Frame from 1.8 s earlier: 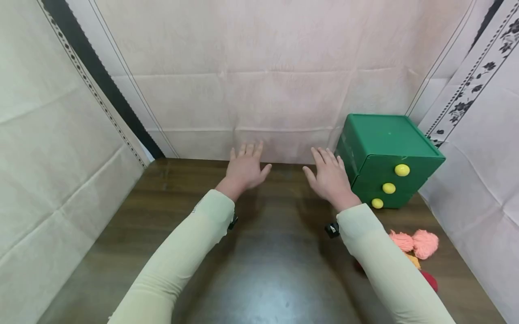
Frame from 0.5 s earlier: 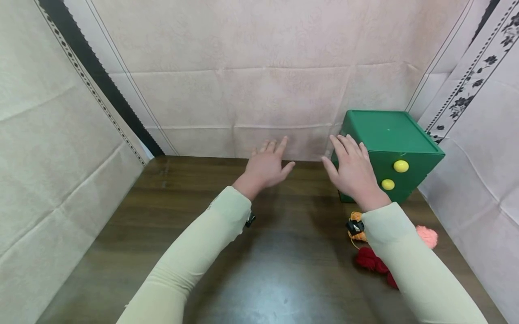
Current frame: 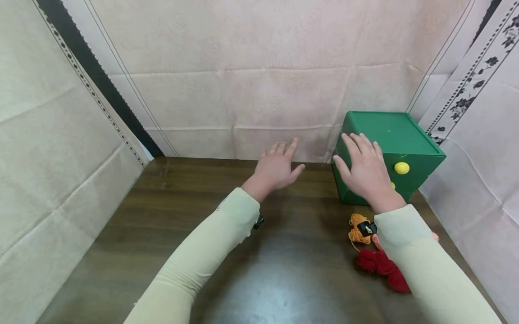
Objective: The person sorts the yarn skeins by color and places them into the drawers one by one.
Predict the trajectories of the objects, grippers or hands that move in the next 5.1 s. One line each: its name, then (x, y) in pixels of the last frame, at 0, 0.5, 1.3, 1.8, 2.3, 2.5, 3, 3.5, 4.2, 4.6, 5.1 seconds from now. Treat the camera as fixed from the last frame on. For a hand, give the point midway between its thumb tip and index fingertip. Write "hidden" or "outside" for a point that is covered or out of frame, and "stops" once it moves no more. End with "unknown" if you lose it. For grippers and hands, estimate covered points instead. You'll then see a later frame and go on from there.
right hand: (337, 145) (345, 144) (368, 142) (383, 142) (397, 142) (404, 142) (418, 145) (429, 146) (431, 147) (423, 150) (423, 156)

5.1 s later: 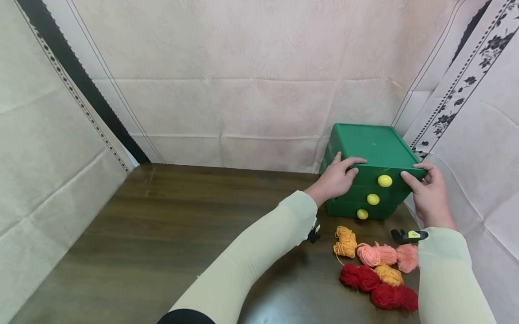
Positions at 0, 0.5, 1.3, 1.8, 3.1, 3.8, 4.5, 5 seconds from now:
green three-drawer cabinet: (371, 169) (367, 170) (347, 167) (326, 165) (284, 170) (278, 170) stops
green top drawer with yellow knob: (384, 179) (380, 180) (357, 177) (334, 174) (287, 177) (281, 178) stops
left hand: (361, 164) (358, 165) (335, 162) (310, 159) (261, 162) (255, 162) (249, 148) (255, 140)
right hand: (407, 168) (405, 169) (386, 165) (365, 162) (318, 166) (311, 167) (308, 166) (292, 173)

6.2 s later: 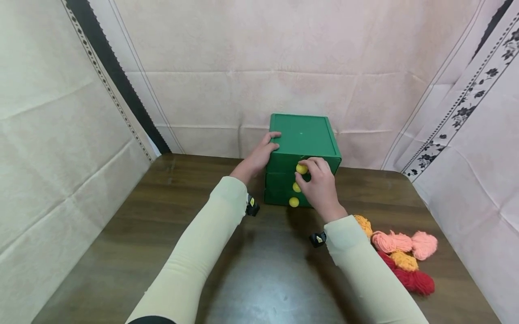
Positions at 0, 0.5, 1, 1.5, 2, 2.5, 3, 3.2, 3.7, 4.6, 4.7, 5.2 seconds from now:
green top drawer with yellow knob: (302, 167) (302, 169) (302, 175) (303, 180) (303, 184) (303, 190) stops
right hand: (296, 168) (295, 172) (296, 177) (296, 184) (297, 188) (297, 193) (297, 197) (298, 198) (306, 201) (330, 211) (332, 212) (342, 212)

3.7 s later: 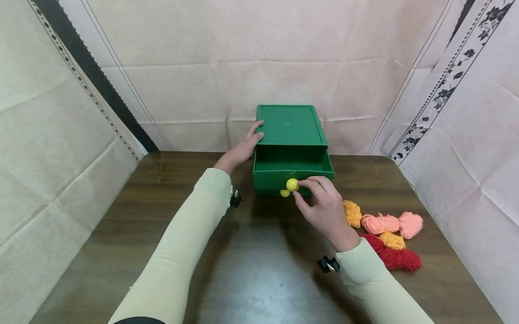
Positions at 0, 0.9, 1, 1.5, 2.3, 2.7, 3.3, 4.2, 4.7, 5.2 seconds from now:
orange yarn skein with loose strand: (351, 213) (351, 213) (351, 213) (351, 213) (351, 213) (351, 213) (351, 213) (342, 208) (343, 201) (345, 190)
right hand: (294, 190) (318, 199) (321, 200) (330, 200) (339, 195) (339, 197) (344, 201) (339, 208) (342, 201) (344, 189)

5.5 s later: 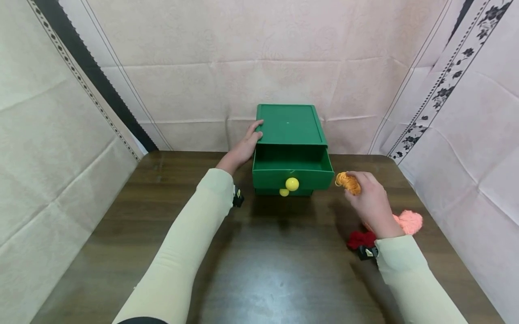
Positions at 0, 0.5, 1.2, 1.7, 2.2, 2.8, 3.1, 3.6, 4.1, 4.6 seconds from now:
orange yarn skein with loose strand: (349, 184) (351, 175) (357, 161) (359, 144) (359, 128) (364, 114) (363, 107) (357, 94) (340, 107) (324, 132)
right hand: (345, 182) (346, 175) (353, 159) (356, 141) (358, 124) (365, 109) (366, 101) (362, 87) (343, 101) (324, 126)

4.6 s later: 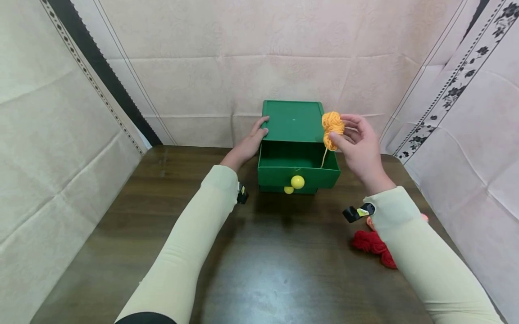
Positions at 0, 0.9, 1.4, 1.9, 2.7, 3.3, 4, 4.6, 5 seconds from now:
orange yarn skein with loose strand: (332, 130) (318, 153) (313, 166) stops
right hand: (333, 124) (315, 152) (319, 153) (328, 152) (350, 160) (362, 166) (373, 178) (379, 192) (383, 200)

